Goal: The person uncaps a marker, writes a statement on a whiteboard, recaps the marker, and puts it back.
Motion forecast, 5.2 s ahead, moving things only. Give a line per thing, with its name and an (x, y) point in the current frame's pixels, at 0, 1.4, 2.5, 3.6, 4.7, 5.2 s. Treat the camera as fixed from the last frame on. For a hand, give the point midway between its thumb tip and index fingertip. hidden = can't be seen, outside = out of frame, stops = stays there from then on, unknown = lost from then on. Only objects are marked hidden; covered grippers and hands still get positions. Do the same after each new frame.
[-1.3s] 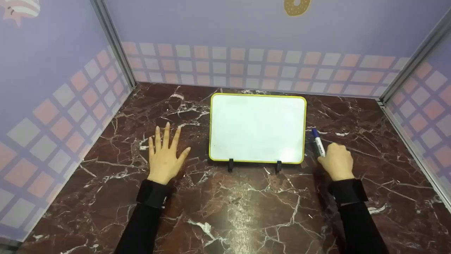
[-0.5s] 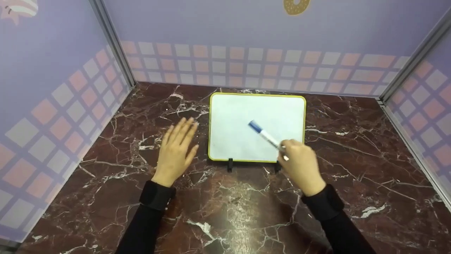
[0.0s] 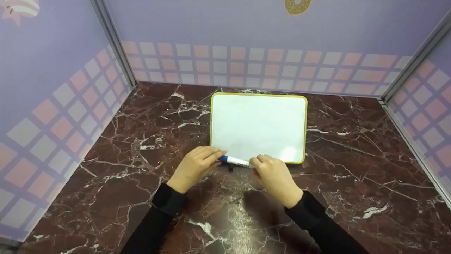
white marker with blue end: (242, 163) (255, 148) (255, 148) (252, 151) (262, 148) (272, 144)
blue marker cap: (223, 159) (181, 140) (178, 156) (177, 160) stops
left hand: (221, 154) (183, 135) (175, 154) (240, 148) (251, 150) (223, 124)
right hand: (252, 163) (263, 147) (263, 147) (258, 147) (256, 142) (262, 140)

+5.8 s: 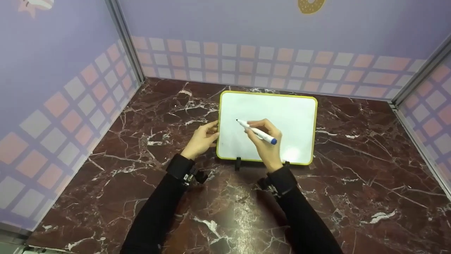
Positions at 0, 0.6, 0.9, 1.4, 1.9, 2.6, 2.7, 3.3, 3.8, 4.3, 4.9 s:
white marker with blue end: (258, 132) (249, 129) (248, 130) (247, 135) (248, 132) (252, 129) (253, 130) (255, 134) (260, 132) (257, 134) (264, 128)
right hand: (245, 125) (238, 123) (236, 124) (236, 131) (239, 127) (241, 123) (242, 125) (245, 130) (250, 127) (247, 130) (253, 123)

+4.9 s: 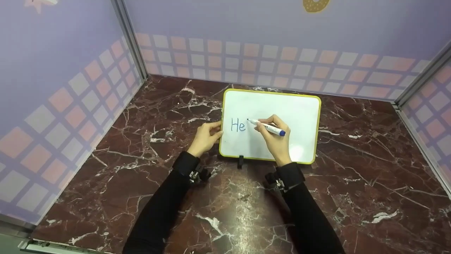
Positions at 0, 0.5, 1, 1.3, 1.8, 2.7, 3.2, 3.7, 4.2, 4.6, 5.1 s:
white marker with blue end: (267, 126) (267, 128) (272, 128) (272, 126) (273, 130) (278, 128) (278, 129) (293, 130) (289, 130) (291, 131) (293, 131)
right hand: (257, 121) (256, 123) (262, 123) (262, 120) (263, 125) (270, 124) (268, 124) (283, 124) (278, 125) (281, 127) (283, 126)

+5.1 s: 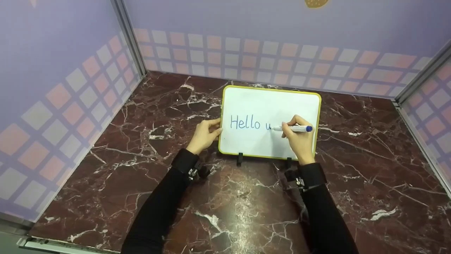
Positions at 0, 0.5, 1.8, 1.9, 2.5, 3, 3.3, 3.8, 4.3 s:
white marker with blue end: (292, 128) (300, 127) (305, 127) (306, 127) (305, 128) (312, 126) (311, 125) (311, 128) (318, 127)
right hand: (283, 124) (291, 121) (298, 122) (298, 122) (298, 124) (304, 120) (302, 118) (303, 124) (312, 123)

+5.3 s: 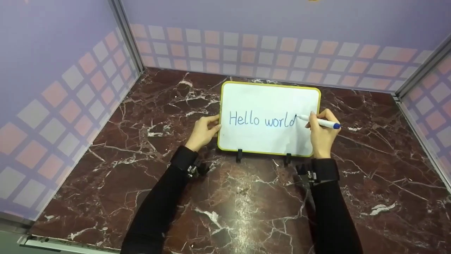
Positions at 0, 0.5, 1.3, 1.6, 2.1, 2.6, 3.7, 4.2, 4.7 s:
white marker with blue end: (319, 121) (321, 123) (326, 123) (326, 124) (334, 121) (349, 118) (326, 118) (283, 129) (282, 130)
blue marker cap: hidden hidden hidden hidden hidden hidden (222, 114) (243, 127) (251, 128)
left hand: (219, 118) (219, 118) (219, 117) (219, 118) (219, 118) (200, 117) (221, 112) (244, 122) (250, 124)
right hand: (311, 115) (316, 119) (321, 120) (320, 120) (327, 117) (339, 111) (315, 108) (272, 121) (267, 123)

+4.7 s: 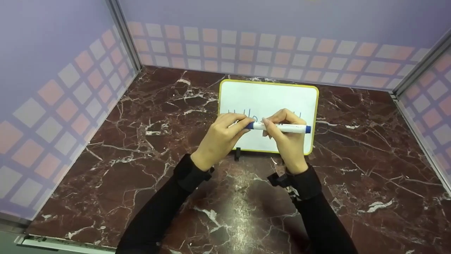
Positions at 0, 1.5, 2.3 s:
white marker with blue end: (280, 128) (257, 116) (343, 134)
blue marker cap: (249, 126) (242, 115) (336, 122)
left hand: (249, 122) (239, 112) (211, 93)
right hand: (265, 121) (259, 112) (342, 131)

